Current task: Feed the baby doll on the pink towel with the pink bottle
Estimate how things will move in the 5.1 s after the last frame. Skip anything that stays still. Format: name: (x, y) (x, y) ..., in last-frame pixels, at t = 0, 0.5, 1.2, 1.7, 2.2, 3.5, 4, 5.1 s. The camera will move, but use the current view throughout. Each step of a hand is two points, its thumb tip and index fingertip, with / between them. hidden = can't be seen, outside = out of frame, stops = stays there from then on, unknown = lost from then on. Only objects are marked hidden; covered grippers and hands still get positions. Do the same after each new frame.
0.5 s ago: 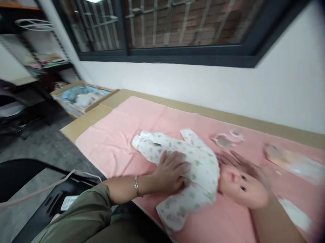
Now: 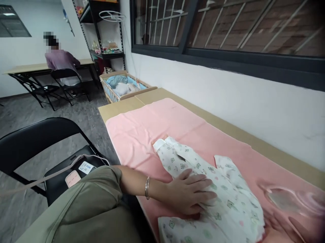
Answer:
left hand: (202, 206)/(213, 194) (200, 204)/(213, 194) (198, 199)/(214, 192) (197, 199)/(213, 190) stops

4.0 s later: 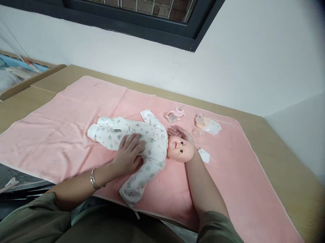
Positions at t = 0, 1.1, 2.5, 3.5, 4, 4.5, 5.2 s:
left hand: (138, 155)/(144, 142) (138, 155)/(144, 142) (138, 155)/(144, 142) (138, 155)/(144, 142) (141, 159)/(143, 160) (141, 159)/(140, 162) (143, 156)/(140, 158)

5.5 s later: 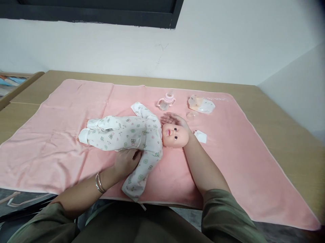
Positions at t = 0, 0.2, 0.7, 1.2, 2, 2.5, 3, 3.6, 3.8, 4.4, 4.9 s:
left hand: (139, 151)/(138, 153) (138, 151)/(138, 155) (137, 151)/(137, 156) (136, 153)/(137, 157) (137, 156)/(135, 162) (139, 155)/(139, 161) (139, 153)/(138, 159) (138, 152)/(137, 158) (139, 152)/(136, 158) (139, 152)/(139, 156) (140, 154)/(140, 159)

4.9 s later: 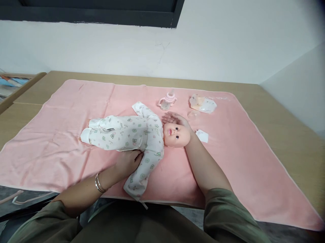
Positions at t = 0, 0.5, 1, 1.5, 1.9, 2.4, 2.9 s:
left hand: (141, 153)/(141, 159) (142, 155)/(141, 162) (152, 172)/(138, 167) (149, 166)/(138, 169) stops

